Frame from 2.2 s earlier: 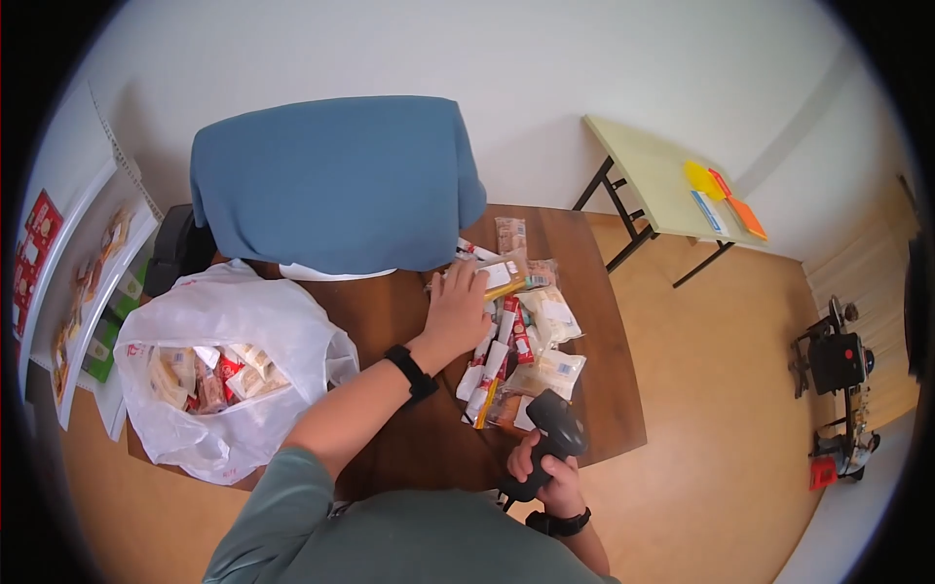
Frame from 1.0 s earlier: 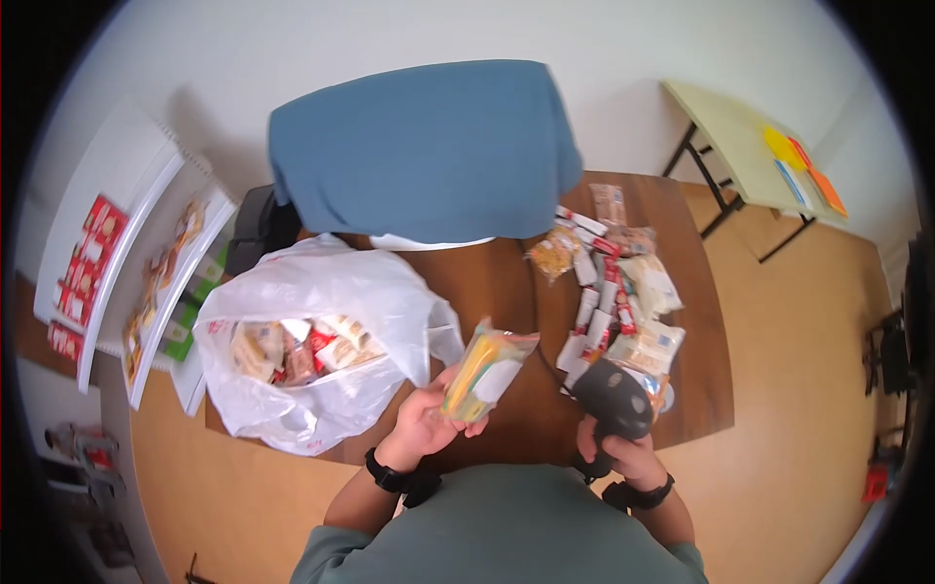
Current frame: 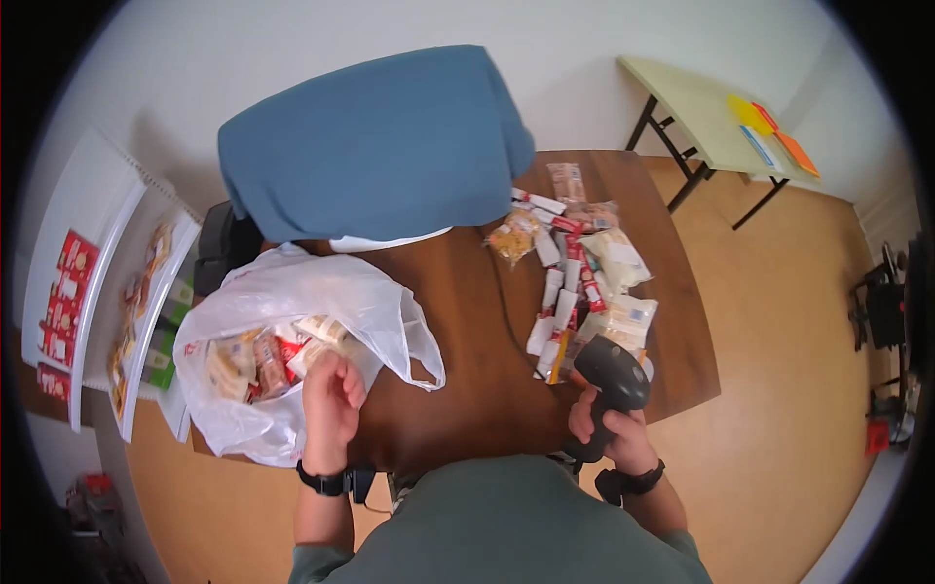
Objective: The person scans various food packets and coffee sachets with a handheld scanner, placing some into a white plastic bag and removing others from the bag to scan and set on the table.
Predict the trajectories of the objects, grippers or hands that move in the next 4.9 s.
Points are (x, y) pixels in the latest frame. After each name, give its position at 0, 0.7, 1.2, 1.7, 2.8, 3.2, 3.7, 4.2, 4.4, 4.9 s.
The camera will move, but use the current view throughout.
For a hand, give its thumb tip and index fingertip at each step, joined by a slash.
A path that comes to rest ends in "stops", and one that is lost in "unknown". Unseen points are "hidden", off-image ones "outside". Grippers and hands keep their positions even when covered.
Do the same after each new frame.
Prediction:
black handheld barcode scanner: (609, 384) (636, 398) (621, 391) (567, 395) (616, 384) (623, 388) (582, 385) (572, 382) (561, 380) (611, 379)
red and white coffee sachet: (545, 314) (551, 299) (504, 324) (508, 376) (263, 352) (263, 352) (263, 352) (263, 352) (263, 352) hidden
red and white coffee sachet: (548, 255) (548, 255) (548, 255) (548, 255) (548, 255) (524, 288) (518, 336) (376, 396) (267, 378) (256, 351)
left hand: (331, 358)/(338, 374) (565, 345)/(559, 328) (512, 309)/(516, 299) (504, 378)/(516, 359) (516, 362)/(522, 352) (544, 329)/(536, 306) (498, 344)/(509, 332) (360, 402)/(373, 390) (267, 381)/(276, 362) (494, 383)/(502, 370)
right hand: (610, 418)/(588, 393) (639, 421)/(619, 399) (622, 415)/(603, 395) (564, 426)/(546, 403) (617, 404)/(598, 387) (623, 409)/(607, 390) (579, 408)/(568, 390) (570, 409)/(555, 388) (562, 404)/(547, 383) (611, 399)/(593, 382)

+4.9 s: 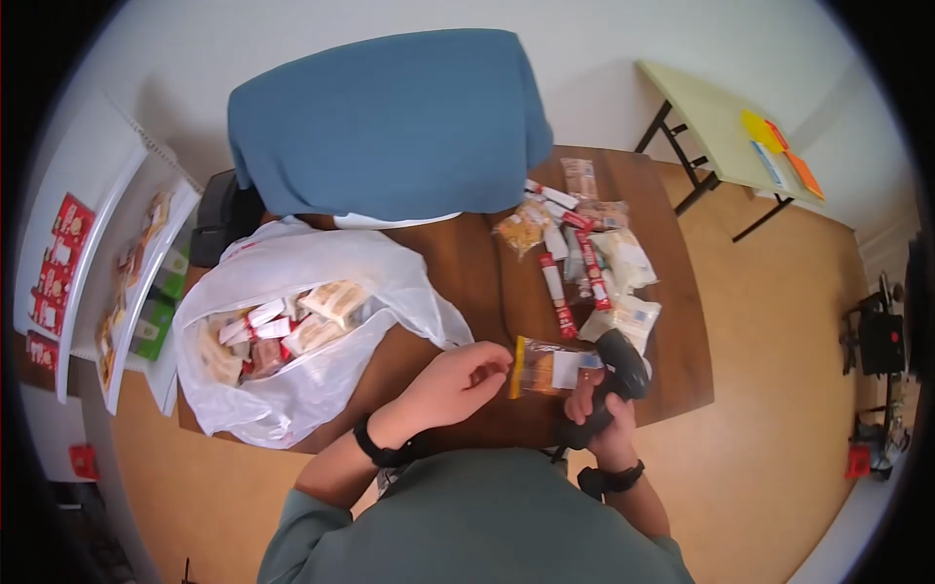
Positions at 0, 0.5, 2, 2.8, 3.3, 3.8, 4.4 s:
black handheld barcode scanner: (615, 378) (628, 387) (582, 366) (645, 394) (585, 388) (568, 381) (562, 398)
red and white coffee sachet: (558, 295) (546, 279) (247, 349) (276, 420) (276, 420) (260, 410) (242, 399)
orange-edged bread packet: (555, 368) (555, 368) (555, 368) (567, 365) (488, 367) (267, 321) (285, 331)
left hand: (499, 374)/(507, 362) (561, 323)/(553, 312) (262, 356)/(264, 357) (540, 385)/(560, 338) (450, 394)/(453, 354) (260, 361)/(242, 349) (274, 421)/(246, 405)
right hand: (614, 398)/(597, 379) (630, 404)/(611, 387) (584, 391)/(563, 372) (639, 406)/(628, 391) (584, 412)/(566, 395) (573, 404)/(549, 387) (564, 420)/(546, 400)

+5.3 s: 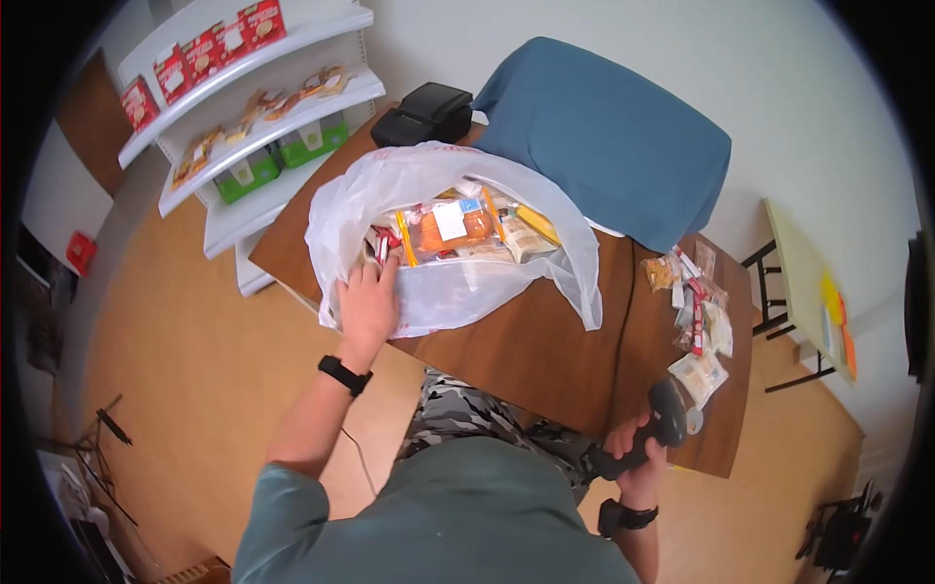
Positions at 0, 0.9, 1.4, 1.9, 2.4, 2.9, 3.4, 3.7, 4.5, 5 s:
black handheld barcode scanner: (660, 423) (657, 422) (680, 424) (724, 437) (724, 432) (715, 411) stops
white plastic bag: (450, 238) (446, 238) (484, 234) (494, 238) stops
white pastry packet: (698, 377) (698, 377) (698, 377) (698, 377) (707, 379) (674, 362) (673, 362) (642, 336) hidden hidden
red and white coffee sachet: (697, 321) (697, 321) (697, 321) (697, 321) (697, 321) (697, 321) (697, 321) (697, 321) (697, 321) (670, 309)
left hand: (390, 289)/(386, 254) (420, 265)/(415, 236) (434, 250)/(439, 237) (620, 379)/(632, 363) (696, 388)/(724, 372) (659, 384)/(680, 343) (653, 376)/(678, 343) (622, 352)/(641, 307) (664, 340)/(679, 327) (659, 318)/(662, 306)
right hand: (655, 444)/(643, 423) (657, 439)/(642, 422) (677, 442)/(664, 423) (730, 442)/(722, 428) (730, 438)/(719, 426) (714, 419)/(701, 413) (716, 405)/(702, 399) (728, 413)/(713, 404) (720, 416)/(706, 404) (720, 413)/(706, 401)

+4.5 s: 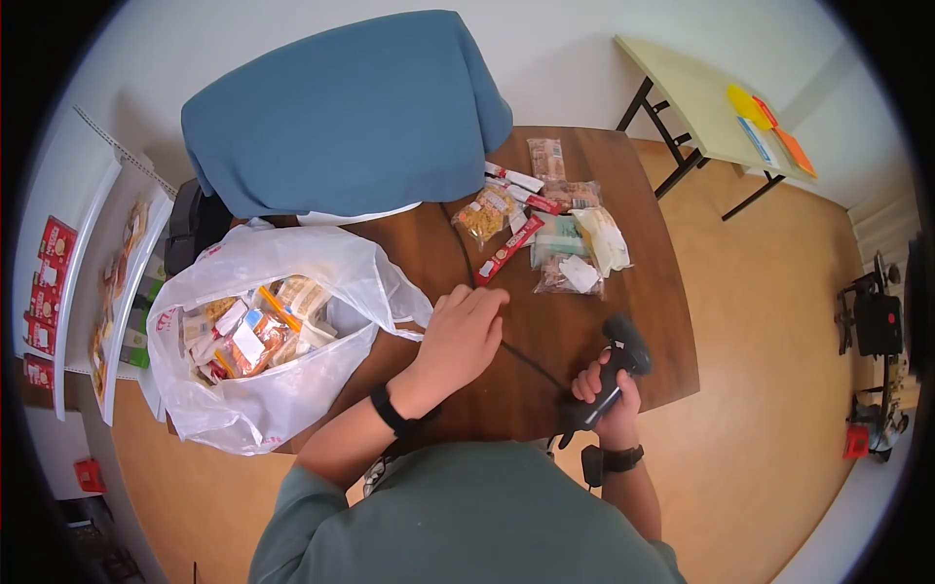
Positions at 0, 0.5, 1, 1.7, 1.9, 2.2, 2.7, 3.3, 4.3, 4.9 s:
black handheld barcode scanner: (617, 362) (616, 359) (578, 355) (607, 351) (609, 355) (610, 357) (610, 351) (603, 352) (576, 351) (602, 347)
red and white coffee sachet: (510, 248) (509, 261) (447, 347) hidden hidden hidden hidden hidden hidden hidden
red and white coffee sachet: (514, 177) (514, 177) (514, 177) (514, 177) (514, 177) (514, 177) (515, 173) (507, 289) (208, 362) hidden
left hand: (495, 325)/(503, 303) (492, 287)/(490, 269) (425, 366)/(428, 349) (422, 364)/(420, 347) (491, 330)/(500, 309) (523, 235)/(537, 224) (523, 204)/(530, 196) (489, 359)/(499, 344) (244, 356)/(255, 344) (503, 242)/(510, 243)
right hand: (627, 372)/(605, 359) (623, 371)/(601, 358) (584, 377)/(558, 362) (620, 366)/(593, 356) (619, 367)/(594, 355) (615, 367)/(594, 354) (617, 366)/(594, 352) (609, 367)/(586, 354) (580, 373)/(560, 356) (603, 360)/(583, 349)

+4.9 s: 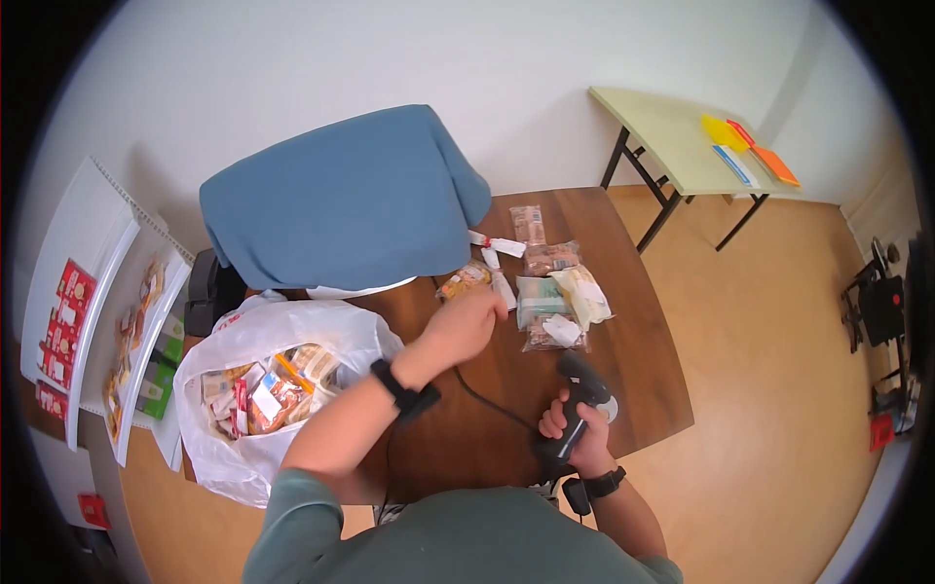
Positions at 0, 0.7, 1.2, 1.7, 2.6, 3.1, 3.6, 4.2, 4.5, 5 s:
black handheld barcode scanner: (583, 394) (578, 391) (567, 406) (526, 417) (605, 377) (593, 377) (591, 378) (583, 381) (527, 397) (546, 381)
red and white coffee sachet: (497, 244) (514, 222) (450, 342) (403, 404) hidden hidden hidden hidden hidden hidden
red and white coffee sachet: (498, 277) (498, 277) (498, 277) (498, 277) (498, 277) (495, 271) (509, 269) (483, 330) (450, 383) (281, 420)
left hand: (486, 309)/(493, 310) (497, 244)/(496, 234) (445, 326)/(470, 332) (403, 401)/(417, 396) (452, 423)/(436, 422) (511, 311)/(510, 298) (512, 317)/(494, 297) (471, 340)/(481, 349) (433, 390)/(449, 401) (278, 424)/(297, 423)
right hand: (584, 406)/(566, 397) (581, 404)/(563, 396) (571, 427)/(552, 413) (522, 451)/(505, 426) (615, 387)/(595, 378) (593, 389)/(577, 380) (594, 386)/(577, 379) (587, 392)/(569, 386) (528, 417)/(512, 406) (557, 400)/(536, 388)

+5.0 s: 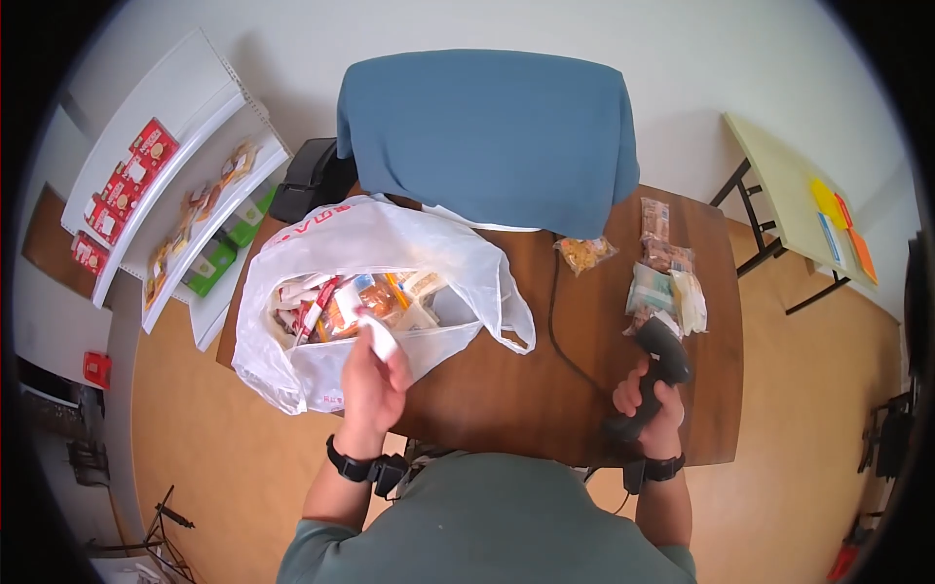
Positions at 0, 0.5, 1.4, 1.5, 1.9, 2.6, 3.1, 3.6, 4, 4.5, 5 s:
black handheld barcode scanner: (659, 366) (687, 364) (673, 365) (661, 376) (645, 385) (691, 369) (709, 403) (701, 404) (695, 404) (659, 374) (648, 371)
clear packet of golden snacks: (584, 253) (584, 253) (608, 277) (598, 292) (551, 331) hidden hidden hidden hidden hidden hidden
white and yellow cake packet: (688, 301) (688, 301) (688, 301) (688, 301) (688, 301) (688, 301) (688, 301) (688, 305) (678, 272) (598, 308) (379, 342)
left hand: (366, 329)/(388, 334) (538, 353)/(533, 352) (594, 268)/(614, 286) (579, 278)/(609, 299) (527, 322)/(563, 333) (500, 368)/(493, 367) (650, 353)/(659, 349) (683, 327)/(698, 291) (675, 248)/(677, 258) (576, 266)/(594, 286) (341, 323)/(372, 312)
right hand: (664, 387)/(645, 370) (692, 377)/(673, 365) (681, 381)/(659, 370) (669, 391)/(645, 382) (645, 411)/(622, 394) (702, 382)/(682, 373) (717, 411)/(705, 399) unknown

